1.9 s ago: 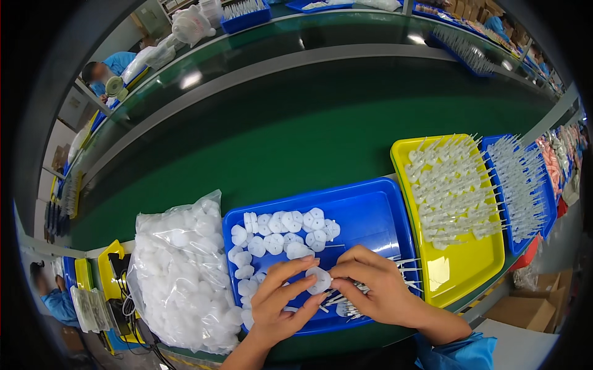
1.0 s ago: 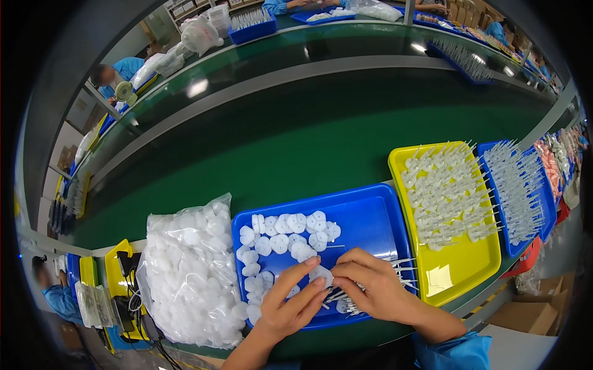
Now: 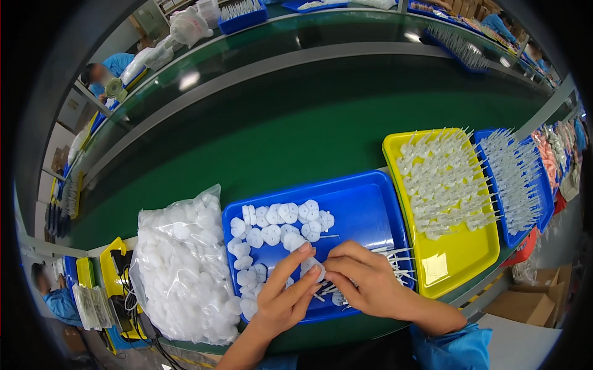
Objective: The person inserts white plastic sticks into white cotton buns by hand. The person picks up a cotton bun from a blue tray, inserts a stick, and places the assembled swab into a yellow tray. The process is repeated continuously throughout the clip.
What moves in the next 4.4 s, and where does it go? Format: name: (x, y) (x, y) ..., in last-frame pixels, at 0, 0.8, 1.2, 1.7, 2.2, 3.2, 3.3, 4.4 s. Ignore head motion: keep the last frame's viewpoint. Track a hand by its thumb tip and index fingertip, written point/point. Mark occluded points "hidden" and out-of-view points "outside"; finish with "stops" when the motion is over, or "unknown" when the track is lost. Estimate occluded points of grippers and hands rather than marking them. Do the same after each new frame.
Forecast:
white plastic disc with sticks: (313, 270) (443, 251) (478, 234) (484, 233) stops
left hand: (317, 284)/(319, 266) (275, 258)/(270, 238) (280, 254)/(268, 232) (287, 261)/(283, 249) (295, 263)/(294, 247) (286, 261)/(287, 251) (282, 258)/(281, 247) (296, 275)/(304, 267)
right hand: (328, 277)/(326, 268) (449, 268)/(456, 259) (485, 243)/(485, 241) (484, 254)/(489, 245) (372, 251)/(368, 241) (372, 253)/(363, 229) (382, 254)/(377, 231) (324, 273)/(315, 277)

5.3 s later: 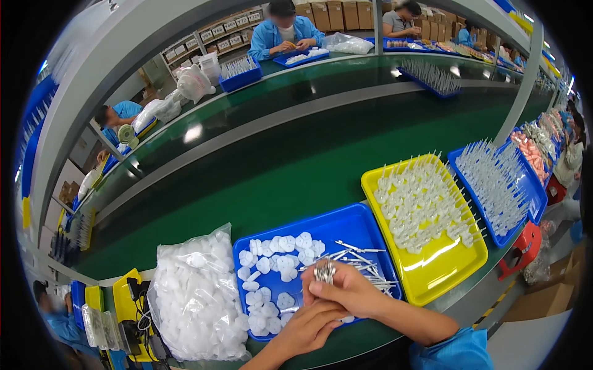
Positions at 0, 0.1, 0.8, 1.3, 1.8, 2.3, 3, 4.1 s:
bunch of white sticks: (324, 275) (327, 271) (340, 265) (337, 282) (336, 290) (339, 289) (338, 292) (345, 282)
left hand: (339, 322)/(345, 311) (340, 323)/(346, 312) (297, 288)/(300, 275) (299, 285)/(307, 280) (295, 288)/(303, 281) (310, 299)/(303, 285) (311, 303)/(309, 289) (314, 302)/(307, 284)
right hand: (313, 281)/(304, 276) (314, 283)/(305, 280) (330, 266)/(329, 259) (328, 288)/(327, 276) (334, 295)/(324, 280) (333, 295)/(327, 285) (330, 297)/(328, 291) (343, 286)/(331, 270)

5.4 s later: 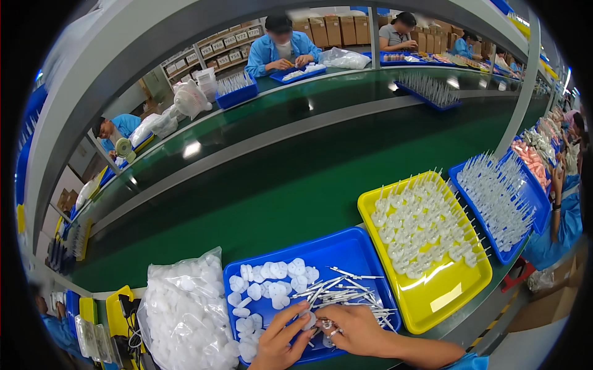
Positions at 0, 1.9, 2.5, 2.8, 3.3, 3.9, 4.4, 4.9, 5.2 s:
bunch of white sticks: (326, 326) (333, 320) (331, 325) (332, 324) (331, 330) (336, 329) (335, 331) (339, 329) (338, 327)
left hand: (311, 330)/(307, 316) (292, 323)/(293, 314) (301, 331)/(299, 318) (298, 333)/(299, 320) (307, 334)/(304, 318) (310, 336)/(306, 316) (309, 336)/(308, 320) (312, 333)/(309, 319) (314, 332)/(309, 313)

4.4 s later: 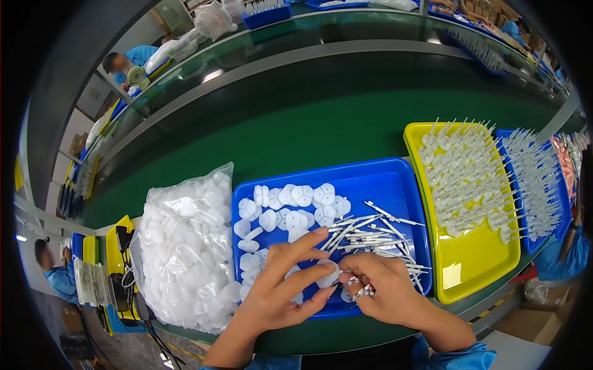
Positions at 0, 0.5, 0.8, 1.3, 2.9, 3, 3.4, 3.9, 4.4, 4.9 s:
white plastic disc with sticks: (327, 274) (330, 271) (330, 269) (331, 264) (317, 261) (317, 260) (321, 261) (324, 267) stops
bunch of white sticks: (359, 286) (366, 285) (364, 282) (365, 275) (357, 271) (356, 271) (354, 273) (352, 276) stops
left hand: (327, 288)/(332, 269) (332, 286)/(334, 268) (334, 285)/(335, 260) (334, 281)/(328, 251) (312, 276)/(311, 257) (312, 276)/(311, 258) (320, 282)/(315, 261) (321, 285)/(322, 264) (323, 286)/(329, 270) (326, 287)/(323, 259)
right hand: (348, 286)/(343, 268) (350, 288)/(344, 265) (347, 283)/(343, 262) (347, 272)/(347, 267) (345, 276)/(345, 263) (344, 277)/(344, 264) (343, 278)/(343, 269) (340, 279)/(343, 267) (349, 280)/(350, 270) (348, 274)/(346, 260)

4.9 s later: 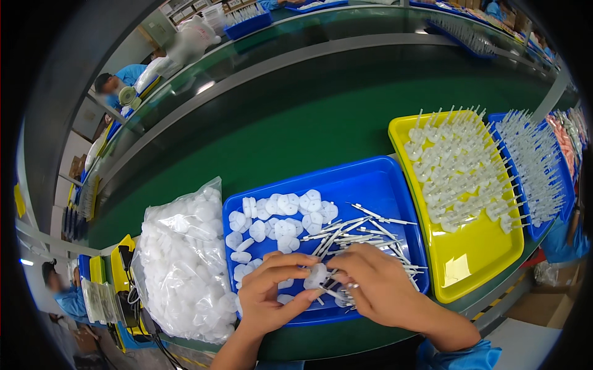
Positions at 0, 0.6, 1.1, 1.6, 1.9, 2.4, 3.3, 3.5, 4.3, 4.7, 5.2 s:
white plastic disc with sticks: (316, 276) (320, 280) (324, 280) (320, 280) (486, 239) (483, 222) stops
white plastic disc with sticks: hidden hidden hidden hidden hidden hidden (317, 268) (316, 267) (318, 279) stops
bunch of white sticks: (345, 285) (360, 289) (361, 291) (345, 307) (503, 262) (494, 235) (357, 281) (358, 281) (359, 285) (352, 292) (358, 286)
left hand: (317, 293)/(311, 267) (322, 293)/(327, 281) (326, 295)/(325, 273) (301, 276)/(309, 273) (297, 260)/(297, 237) (278, 255)/(278, 239) (304, 276)/(307, 265) (303, 277)/(307, 264) (314, 296)/(315, 276) (320, 297)/(324, 280) (327, 296)/(318, 272)
right hand: (339, 280)/(334, 266) (336, 285)/(335, 274) (339, 287)/(335, 274) (341, 300)/(338, 280) (484, 253)/(488, 247) (492, 235)/(494, 223) (344, 283)/(334, 266) (346, 282)/(340, 268) (340, 292)/(340, 281) (347, 288)/(345, 278) (340, 281)/(339, 272)

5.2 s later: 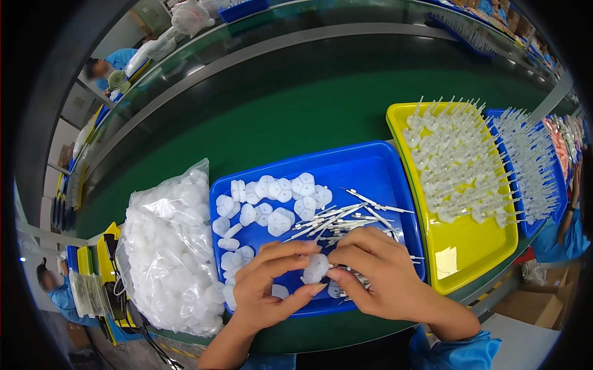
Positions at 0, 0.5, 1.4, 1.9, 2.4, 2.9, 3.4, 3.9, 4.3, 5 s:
white plastic disc with sticks: (316, 268) (317, 268) (282, 251) (297, 255) (304, 260) (310, 269) (311, 263) (308, 263) (309, 262) (316, 260)
bunch of white sticks: (354, 276) (357, 274) (353, 257) (335, 262) (339, 265) hidden hidden hidden hidden hidden
left hand: (320, 287)/(312, 261) (319, 284)/(322, 271) (271, 247)/(279, 229) (282, 261)/(291, 249) (304, 279)/(300, 258) (304, 284)/(307, 266) (311, 281)/(306, 259) (312, 281)/(304, 253) (315, 280)/(310, 254) (322, 279)/(324, 256)
right hand: (335, 271)/(334, 261) (337, 273)/(331, 262) (343, 262)/(333, 246) (324, 265)/(322, 255) (324, 269)/(328, 263) (328, 273)/(330, 267) (324, 268)/(328, 258) (323, 268)/(323, 258) (325, 267)/(324, 256) (333, 262)/(331, 256)

